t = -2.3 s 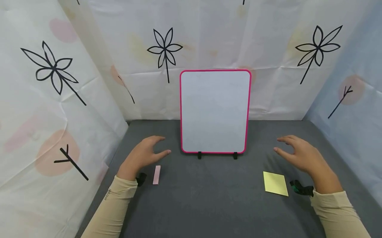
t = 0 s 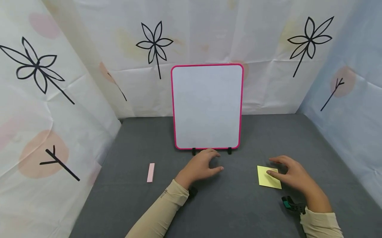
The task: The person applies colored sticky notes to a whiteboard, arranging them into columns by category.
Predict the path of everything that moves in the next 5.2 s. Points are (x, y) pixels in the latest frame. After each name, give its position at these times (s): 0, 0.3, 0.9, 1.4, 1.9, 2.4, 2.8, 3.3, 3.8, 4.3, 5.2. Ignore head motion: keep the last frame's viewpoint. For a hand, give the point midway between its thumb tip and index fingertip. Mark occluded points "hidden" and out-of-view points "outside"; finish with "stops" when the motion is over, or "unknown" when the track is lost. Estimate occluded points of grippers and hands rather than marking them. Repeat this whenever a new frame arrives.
left hand: (221, 164) (231, 167) (248, 172) (258, 175) (256, 179) (256, 180) (256, 178) stops
right hand: (268, 168) (268, 172) (268, 177) (266, 175) stops

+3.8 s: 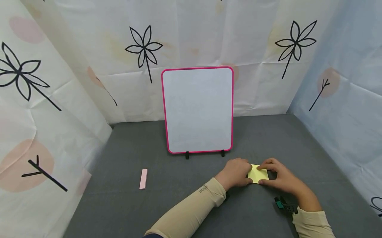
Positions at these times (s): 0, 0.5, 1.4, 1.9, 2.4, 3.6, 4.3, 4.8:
yellow square sticky note: (258, 174) (258, 174) (258, 172) (256, 170) (256, 170) (258, 171) (260, 168) (260, 164)
right hand: (257, 177) (258, 177) (257, 175) (258, 175) (258, 172) (260, 171) (261, 169) (267, 164)

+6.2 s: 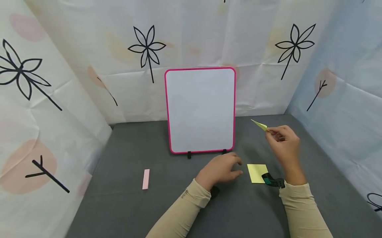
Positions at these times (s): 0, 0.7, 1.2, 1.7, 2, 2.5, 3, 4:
yellow square sticky note: (261, 125) (226, 115) (220, 114) (219, 114) (219, 115) stops
left hand: (241, 170) (213, 146) (208, 144) (207, 137) (207, 135) (211, 131) (213, 126) unknown
right hand: (267, 131) (231, 120) (225, 119) (223, 121) (222, 123) (221, 125) (219, 127) (216, 117)

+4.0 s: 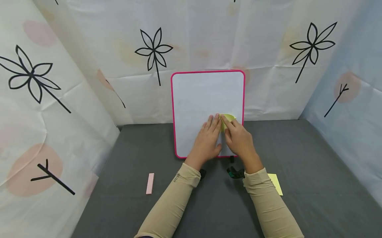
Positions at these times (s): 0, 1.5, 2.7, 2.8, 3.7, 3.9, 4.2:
right hand: (223, 122) (238, 123) (269, 168) (272, 172) (271, 185) stops

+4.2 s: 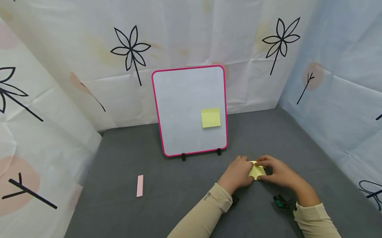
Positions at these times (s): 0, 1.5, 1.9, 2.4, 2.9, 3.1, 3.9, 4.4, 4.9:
yellow square sticky note: (257, 171) (255, 170) (257, 168) (254, 166) (256, 165) (256, 164) (256, 164) (256, 163) (257, 158)
left hand: (252, 175) (246, 174) (249, 170) (249, 162) (250, 173) (249, 176) (248, 182) stops
right hand: (255, 173) (255, 172) (254, 171) (256, 166) (256, 164) (256, 163) (256, 163) (258, 162) (263, 156)

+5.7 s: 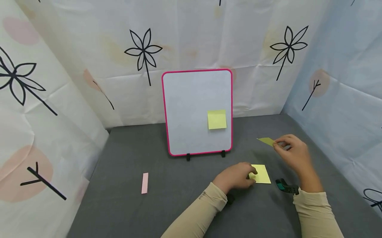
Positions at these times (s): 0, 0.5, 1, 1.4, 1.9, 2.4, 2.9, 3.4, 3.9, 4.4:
yellow square sticky note: (267, 141) (260, 134) (252, 124) (241, 117) (231, 108) (219, 101) (216, 98) (216, 99) stops
left hand: (255, 179) (242, 161) (225, 142) (219, 136) (214, 132) (209, 130) (205, 129) (208, 130) (211, 128) (204, 109)
right hand: (274, 144) (267, 138) (259, 128) (249, 122) (237, 113) (224, 105) (221, 101) (220, 105) (216, 109) (213, 111)

